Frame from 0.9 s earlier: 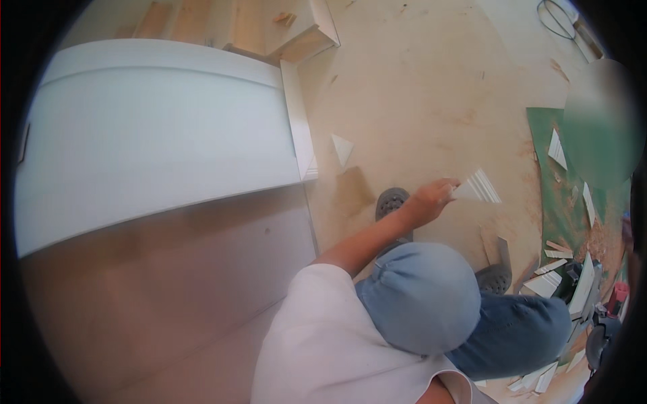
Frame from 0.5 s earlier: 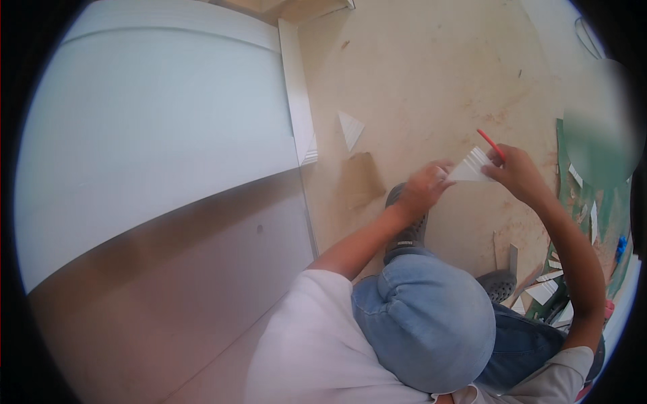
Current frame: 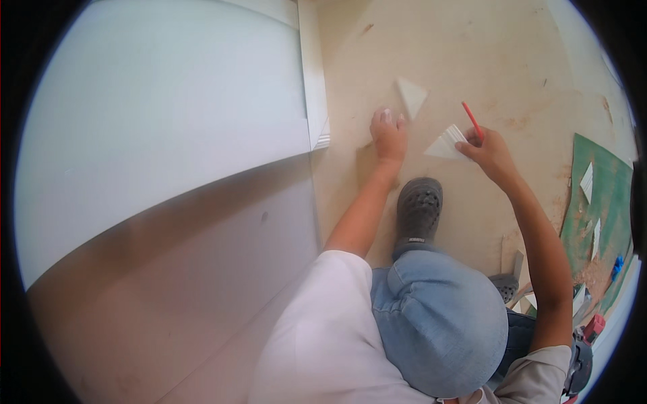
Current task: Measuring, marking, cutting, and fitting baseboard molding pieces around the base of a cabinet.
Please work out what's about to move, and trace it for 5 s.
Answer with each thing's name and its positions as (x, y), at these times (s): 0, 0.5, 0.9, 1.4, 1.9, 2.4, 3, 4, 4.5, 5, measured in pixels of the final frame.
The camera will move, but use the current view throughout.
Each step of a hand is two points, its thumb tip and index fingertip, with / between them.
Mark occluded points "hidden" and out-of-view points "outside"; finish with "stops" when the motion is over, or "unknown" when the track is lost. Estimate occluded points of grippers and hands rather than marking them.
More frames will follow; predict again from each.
white triangular grooved molding piece: (448, 144) (439, 163) (444, 168) (439, 164) (452, 114) stops
white triangular grooved molding piece: (410, 96) (444, 86) stops
small white mitered molding piece: (321, 136) (325, 130) (329, 129) (341, 123) (431, 139) (332, 133) stops
red pencil: (473, 121) (458, 138) (460, 143) (455, 138) (442, 124) (413, 129) (418, 137) (423, 137) (407, 137) (334, 133)
left hand: (398, 118)/(384, 110) (330, 138)/(326, 145) (332, 136)/(332, 144) (340, 131)/(343, 137) (416, 141)/(415, 126) (332, 146)/(332, 152) (325, 142)/(328, 149) (319, 131)/(331, 150) (311, 131)/(321, 148) (305, 137)/(312, 151)
right hand: (461, 146)/(469, 146) (451, 162)/(458, 161) (454, 167)/(461, 165) (449, 161)/(455, 158) (437, 150)/(438, 144) (410, 143)/(411, 142) (418, 150)/(420, 150) (422, 151)/(424, 153) (405, 149)/(406, 154) (329, 145)/(325, 152)

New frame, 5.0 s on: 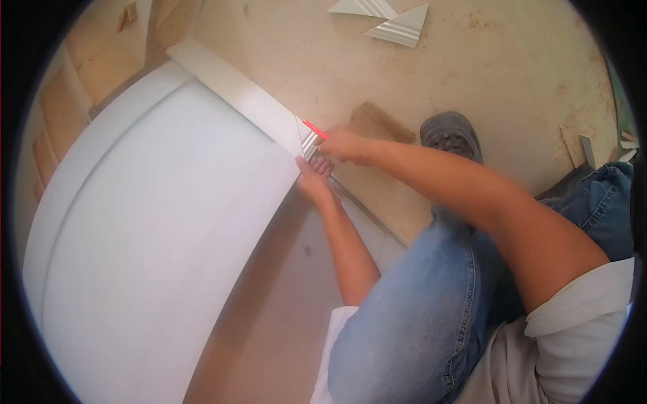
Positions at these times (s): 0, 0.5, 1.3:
right hand: (321, 146)/(323, 153) (315, 152)/(308, 155) (324, 145)/(319, 144)

